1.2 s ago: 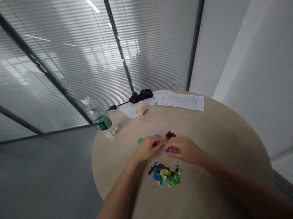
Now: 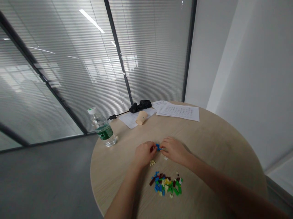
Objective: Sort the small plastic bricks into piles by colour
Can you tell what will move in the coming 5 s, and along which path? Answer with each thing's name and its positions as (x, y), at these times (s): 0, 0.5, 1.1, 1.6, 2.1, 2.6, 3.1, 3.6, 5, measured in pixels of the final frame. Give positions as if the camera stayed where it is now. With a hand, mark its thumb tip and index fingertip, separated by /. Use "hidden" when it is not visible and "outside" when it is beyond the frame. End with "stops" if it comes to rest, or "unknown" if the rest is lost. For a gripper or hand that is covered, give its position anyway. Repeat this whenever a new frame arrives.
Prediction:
small cream brick: (178, 173) (178, 173) (178, 172) (171, 156) (168, 154) (161, 157) (154, 161) hidden hidden
left hand: (155, 149)/(155, 150) (159, 153)/(160, 154) (162, 155)/(164, 157) (168, 154)/(168, 159) (173, 155)/(169, 162) (158, 153)/(159, 155) (152, 160)/(155, 161) (154, 163)/(156, 163) (165, 175)/(168, 174)
right hand: (162, 150)/(161, 150) (173, 160)/(171, 161) (182, 170)/(177, 175) (173, 159)/(173, 161) (172, 156)/(170, 154) (175, 152)/(171, 149) (175, 153)/(172, 152) (179, 168)/(176, 171) (173, 167)/(172, 170)

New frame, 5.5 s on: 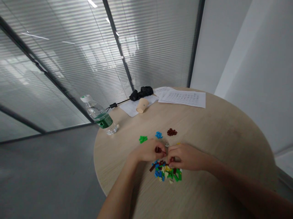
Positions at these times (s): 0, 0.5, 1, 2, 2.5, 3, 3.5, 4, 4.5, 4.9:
long brown brick: (152, 168) (152, 168) (152, 168) (154, 166) (167, 142) (172, 133) (175, 130) hidden hidden hidden
small brown brick: (168, 163) (173, 130) hidden hidden hidden hidden hidden hidden hidden hidden
small brown brick: hidden hidden hidden hidden hidden hidden hidden hidden (168, 163) (166, 154)
left hand: (163, 156)/(165, 158) (164, 165)/(168, 165) (161, 166)/(166, 165) (157, 170)/(159, 168) (170, 146)/(166, 145) (169, 138)/(167, 138) (164, 141)/(165, 140) (166, 152)/(169, 152) (165, 161)/(167, 161) (162, 155)/(166, 155)
right hand: (170, 164)/(170, 165) (174, 131)/(174, 131) (174, 134)/(172, 134) (170, 146)/(167, 148) (170, 145)/(169, 141) (174, 134)/(171, 133) (176, 129)/(174, 129) (175, 129)/(174, 129) (176, 132)/(173, 130) (173, 137)/(169, 136)

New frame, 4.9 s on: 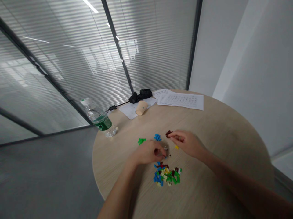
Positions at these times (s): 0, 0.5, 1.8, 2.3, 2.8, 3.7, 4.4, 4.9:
small brown brick: (165, 157) (167, 143) hidden hidden hidden hidden hidden hidden
small brown brick: hidden hidden hidden (169, 162) (169, 162) (169, 157) (173, 132) hidden
small blue brick: hidden hidden hidden (166, 141) (160, 138) (157, 137) hidden hidden
left hand: (161, 158)/(165, 158) (166, 145)/(167, 144) (165, 163)/(166, 163) (165, 141)/(166, 142) (159, 137)/(159, 139) (156, 138)/(156, 138) (162, 149)/(165, 149) (155, 142)/(158, 139)
right hand: (171, 139)/(168, 139) (168, 144)/(167, 143) (176, 134)/(174, 134) (169, 141)/(169, 142) (171, 139)/(168, 140) (170, 156)/(169, 157) (173, 133)/(173, 133) (171, 157)/(170, 157)

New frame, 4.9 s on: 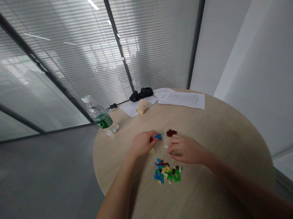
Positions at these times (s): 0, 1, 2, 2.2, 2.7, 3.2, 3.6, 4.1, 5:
small brown brick: hidden (163, 161) (172, 133) (175, 129) hidden hidden hidden hidden hidden
small red brick: hidden hidden (164, 164) (164, 164) (164, 164) (164, 164) (165, 164) (165, 158) (166, 150)
left hand: (156, 140)/(159, 137) (160, 162)/(164, 162) (166, 142)/(167, 139) (163, 142)/(164, 143) (162, 155)/(166, 156) (161, 164)/(165, 164) (161, 163)/(165, 165) (157, 135)/(158, 135) (159, 141)/(161, 141)
right hand: (172, 155)/(170, 155) (170, 155)/(170, 158) (174, 135)/(172, 134) (177, 131)/(174, 130) (173, 131)/(172, 130) (170, 142)/(167, 142) (171, 142)/(168, 143) (173, 137)/(171, 138) (167, 151)/(166, 152)

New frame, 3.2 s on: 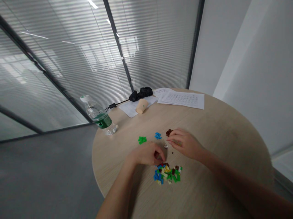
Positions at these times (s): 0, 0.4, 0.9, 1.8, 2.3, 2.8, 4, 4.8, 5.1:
small red brick: (163, 164) (164, 164) (165, 159) (166, 150) (165, 154) stops
small brown brick: hidden hidden (164, 163) (164, 163) (164, 163) (163, 162) (165, 151) (171, 130) hidden
left hand: (161, 164)/(165, 164) (161, 163)/(165, 165) (156, 135)/(157, 135) (158, 141)/(160, 141) (159, 154)/(164, 156) (163, 160)/(167, 164) (157, 158)/(162, 159) (155, 162)/(159, 163) (157, 164)/(161, 163)
right hand: (170, 142)/(167, 142) (170, 142)/(167, 143) (172, 137)/(170, 138) (166, 151)/(166, 152) (169, 151)/(168, 152) (173, 153)/(173, 156) (167, 149)/(167, 152) (172, 131)/(172, 133) (171, 135)/(170, 136)

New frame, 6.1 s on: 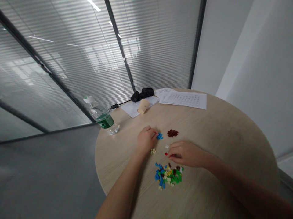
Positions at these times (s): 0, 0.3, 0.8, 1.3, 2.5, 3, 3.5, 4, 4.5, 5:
small brown brick: (170, 165) (170, 165) (169, 165) (175, 137) (173, 134) hidden hidden hidden hidden hidden
small yellow brick: hidden hidden hidden hidden (167, 167) (169, 146) (172, 142) (179, 145) hidden hidden
left hand: (157, 134)/(157, 135) (157, 133)/(158, 134) (166, 145)/(165, 148) (164, 153)/(166, 154) (166, 170)/(168, 169) (167, 149)/(168, 150) (169, 142)/(171, 142) (166, 159)/(169, 159) (164, 165)/(167, 165) (166, 169)/(170, 168)
right hand: (171, 157)/(170, 160) (172, 157)/(171, 160) (170, 163)/(168, 167) (177, 138)/(176, 140) (176, 136)/(175, 138) (171, 144)/(171, 147) (172, 142)/(171, 143) (181, 143)/(181, 146) (178, 151)/(177, 153) (176, 167)/(173, 172)

